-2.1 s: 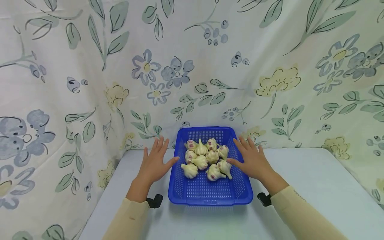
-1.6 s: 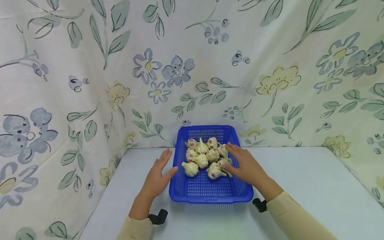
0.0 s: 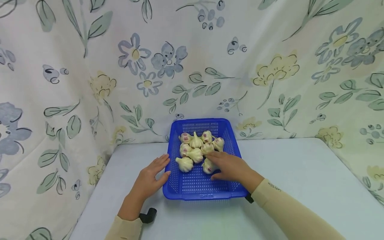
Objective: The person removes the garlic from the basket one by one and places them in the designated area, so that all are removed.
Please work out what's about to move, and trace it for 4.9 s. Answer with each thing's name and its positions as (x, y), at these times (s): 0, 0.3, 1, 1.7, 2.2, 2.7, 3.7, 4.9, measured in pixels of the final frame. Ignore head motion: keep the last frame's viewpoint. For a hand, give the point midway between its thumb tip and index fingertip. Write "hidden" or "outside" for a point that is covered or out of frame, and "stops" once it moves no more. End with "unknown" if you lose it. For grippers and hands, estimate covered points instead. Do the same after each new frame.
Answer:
white garlic bulb: (209, 166) (209, 166) (212, 170) (211, 169) (210, 168) (209, 165) (213, 156) (252, 138)
right hand: (208, 168) (208, 168) (210, 170) (210, 171) (209, 169) (208, 166) (214, 156) (253, 139)

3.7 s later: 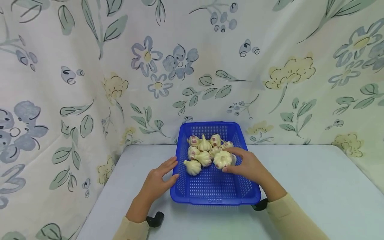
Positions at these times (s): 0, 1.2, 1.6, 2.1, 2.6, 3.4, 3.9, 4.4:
white garlic bulb: (223, 160) (263, 143) (264, 148) (265, 153) (265, 156) (263, 158) stops
right hand: (223, 160) (264, 143) (266, 146) (268, 152) (268, 155) (265, 161) (267, 157) (270, 156)

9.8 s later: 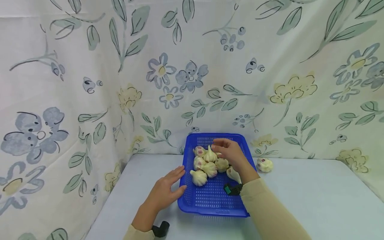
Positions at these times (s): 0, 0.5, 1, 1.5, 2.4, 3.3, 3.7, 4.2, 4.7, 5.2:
white garlic bulb: (210, 169) (210, 169) (210, 169) (209, 170) (206, 172) (206, 175) stops
right hand: (212, 144) (209, 153) (208, 160) (209, 167) (207, 174) (205, 177) (205, 176) (207, 179) (207, 180) (207, 176)

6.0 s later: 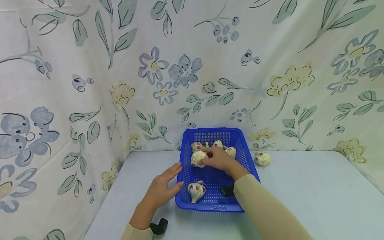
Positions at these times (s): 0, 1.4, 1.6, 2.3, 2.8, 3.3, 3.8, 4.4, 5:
white garlic bulb: (199, 159) (200, 149) (200, 149) (200, 148) (200, 146) (201, 141) (230, 131) (268, 139) (278, 152)
right hand: (198, 158) (200, 148) (200, 148) (200, 146) (200, 143) (201, 138) (232, 128) (272, 138) (284, 149)

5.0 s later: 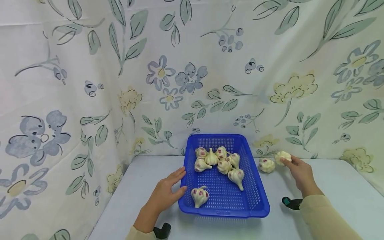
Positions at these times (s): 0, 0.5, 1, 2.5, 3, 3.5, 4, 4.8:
white garlic bulb: (283, 158) (280, 160) (278, 160) hidden hidden (279, 160) (276, 162) (276, 162)

